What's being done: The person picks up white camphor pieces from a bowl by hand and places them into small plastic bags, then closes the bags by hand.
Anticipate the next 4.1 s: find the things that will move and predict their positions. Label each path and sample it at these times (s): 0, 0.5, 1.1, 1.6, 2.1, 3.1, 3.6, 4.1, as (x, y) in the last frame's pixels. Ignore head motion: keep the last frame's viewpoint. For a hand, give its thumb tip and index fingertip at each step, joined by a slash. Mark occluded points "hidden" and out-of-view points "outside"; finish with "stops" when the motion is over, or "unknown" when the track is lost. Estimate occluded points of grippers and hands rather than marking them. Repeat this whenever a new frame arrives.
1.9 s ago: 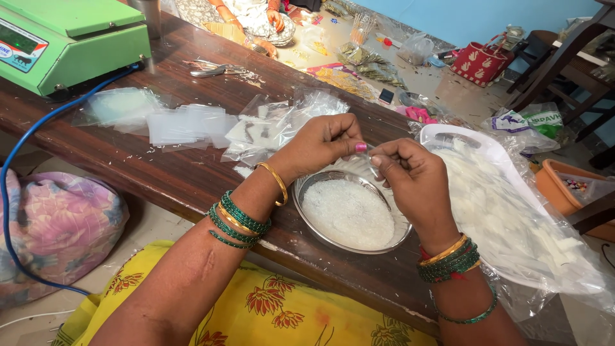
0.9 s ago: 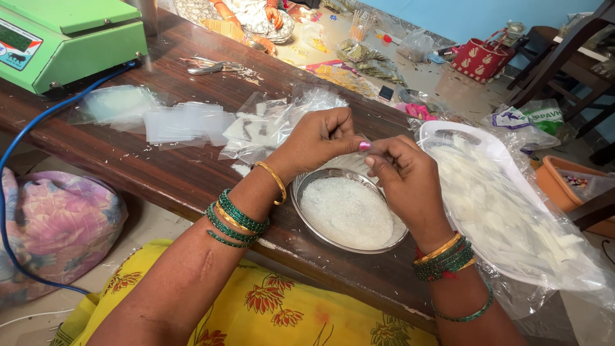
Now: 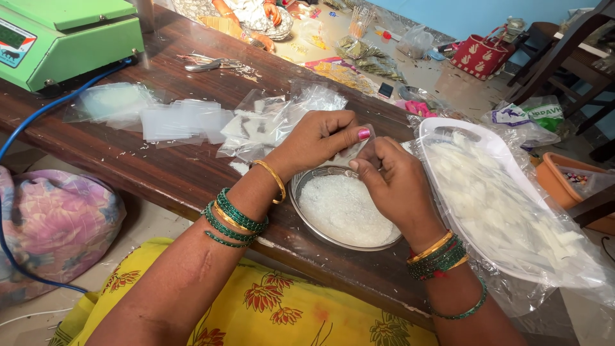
left hand: (365, 134)/(341, 145) (361, 147)/(360, 149) (360, 151)/(348, 149) (360, 140)/(351, 142) (360, 148)/(347, 146) (352, 131)/(347, 129) (359, 144)/(350, 143) (361, 139)/(349, 136)
right hand: (355, 163)/(364, 165) (360, 162)/(374, 175) (354, 164)/(365, 171) (352, 164)/(369, 174) (350, 166)/(362, 167) (357, 160)/(358, 153) (359, 158)/(364, 156) (355, 154)/(376, 169)

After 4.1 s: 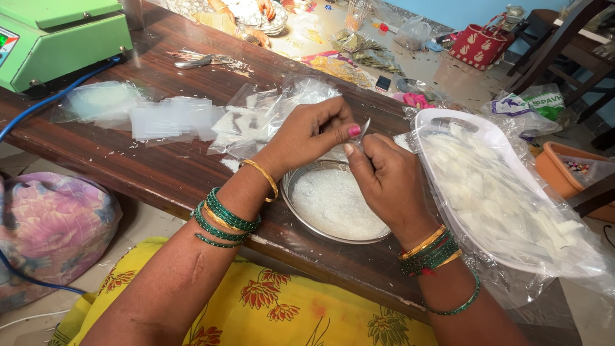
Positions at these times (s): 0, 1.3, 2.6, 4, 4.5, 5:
small clear plastic bag: (352, 142) (345, 148) (344, 152) (338, 156) (336, 158) (341, 155)
left hand: (356, 133)/(344, 130) (353, 125)/(344, 135) (360, 132)/(332, 138) (355, 134)/(335, 137) (355, 135)/(334, 138) (346, 146)/(342, 140)
right hand: (350, 148)/(371, 163) (341, 152)/(354, 172) (336, 160)/(359, 174) (349, 147)/(349, 149) (343, 151)/(354, 155) (336, 157)/(346, 159)

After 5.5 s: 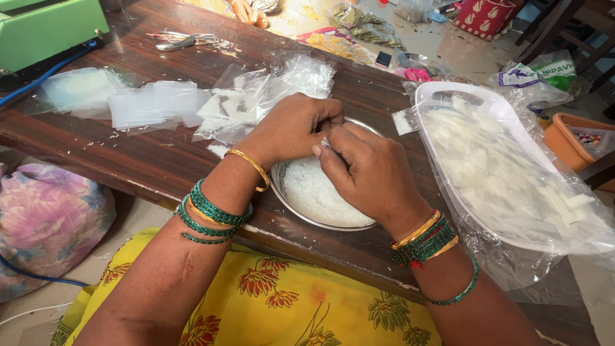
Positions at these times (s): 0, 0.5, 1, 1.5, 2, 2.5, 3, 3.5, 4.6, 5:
small clear plastic bag: (325, 143) (333, 138) (348, 119) (349, 94) (351, 112) (353, 122) (337, 138) (336, 146) stops
left hand: (331, 134)/(333, 125) (342, 121)/(336, 119) (338, 93)/(343, 112) (335, 103)/(338, 83) (337, 108)/(333, 81) (336, 103)/(327, 113) (339, 121)/(334, 125) (333, 111)/(333, 125) (326, 128)/(326, 132) (340, 170)/(359, 113)
right hand: (318, 150)/(335, 151) (332, 135)/(346, 133) (355, 114)/(364, 132) (360, 113)/(360, 122) (368, 112)/(381, 81) (376, 112)/(390, 86) (348, 132)/(343, 115) (345, 136)/(347, 120) (328, 170)/(334, 146) (350, 164)/(330, 147)

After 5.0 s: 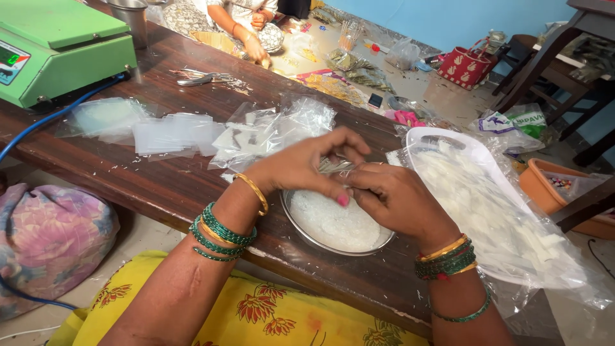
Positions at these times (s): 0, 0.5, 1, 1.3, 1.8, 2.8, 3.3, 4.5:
left hand: (348, 199)/(365, 151) (339, 198)/(356, 170) (336, 195)/(357, 172) (335, 195)/(356, 172) (337, 196)/(354, 172) (336, 202)/(355, 179) (336, 199)/(354, 177) (338, 197)/(353, 176)
right hand: (357, 195)/(339, 179) (354, 198)/(340, 181) (362, 215)/(357, 201) (345, 248)/(327, 228) (370, 194)/(363, 187) (374, 191)/(367, 186) (353, 220)/(348, 215) (357, 179)/(351, 167)

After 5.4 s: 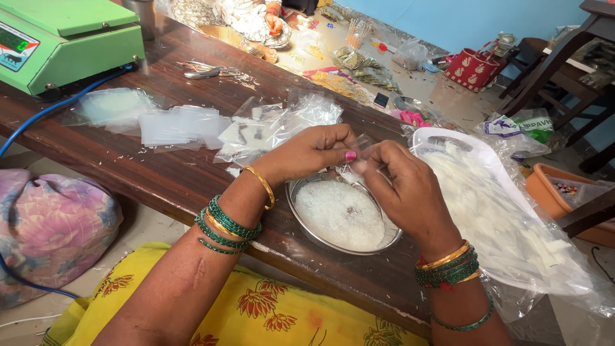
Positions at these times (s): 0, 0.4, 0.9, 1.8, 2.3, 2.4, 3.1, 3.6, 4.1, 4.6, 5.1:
small clear plastic bag: (354, 163) (361, 158) (360, 168) (332, 129) (251, 147) (258, 175) (260, 176) (260, 176) (260, 176) (260, 176) hidden
small clear plastic bag: hidden hidden hidden hidden hidden hidden hidden hidden (190, 86) (317, 127) (363, 174)
left hand: (353, 156)/(355, 158) (355, 154)/(352, 156) (355, 166)/(359, 153) (335, 127)/(336, 123) (245, 121)/(243, 120) (259, 162)/(261, 160) (221, 114)/(211, 104) (207, 124)/(193, 117) (170, 82)/(164, 79) (306, 119)/(312, 94) (351, 159)/(348, 155)
right hand: (361, 166)/(367, 162) (373, 164)/(389, 144) (366, 164)/(372, 175) (360, 170)/(366, 163) (359, 167)/(369, 172) (356, 170)/(367, 174) (355, 172)/(366, 177) (354, 183)/(357, 181) (355, 182)/(358, 182) (353, 172)/(371, 122) (367, 169)/(365, 165)

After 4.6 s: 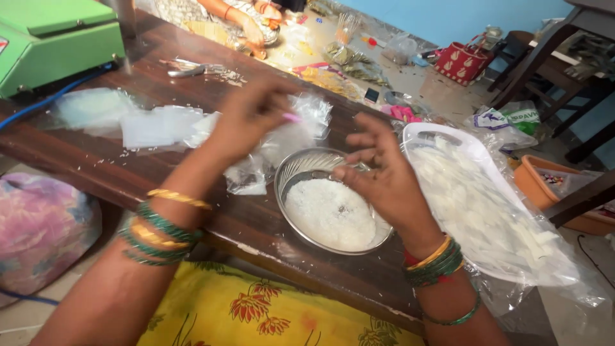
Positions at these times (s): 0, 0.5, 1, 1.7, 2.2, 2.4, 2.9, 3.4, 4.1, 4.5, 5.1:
small clear plastic bag: (303, 125) (350, 173) (353, 161) (353, 163) (351, 160) (352, 164) (354, 152) (350, 151) (351, 148) (349, 161) (349, 161)
left hand: (291, 117)/(296, 92) (338, 158)/(335, 153) (340, 161)/(328, 163) (340, 173)/(337, 168) (343, 168)/(332, 170) (340, 165)/(329, 167) (341, 172)/(332, 160) (340, 181)/(350, 166) (339, 157)/(339, 159) (336, 173)/(331, 168) (337, 161)/(330, 162)
right hand: (339, 171)/(356, 120) (354, 167)/(352, 164) (357, 164)/(365, 174) (361, 155)/(361, 169) (354, 163)/(355, 169) (357, 159)/(363, 175) (360, 157)/(364, 163) (351, 160)/(347, 159) (361, 153)/(353, 150) (359, 156)/(360, 151) (351, 163)/(354, 140)

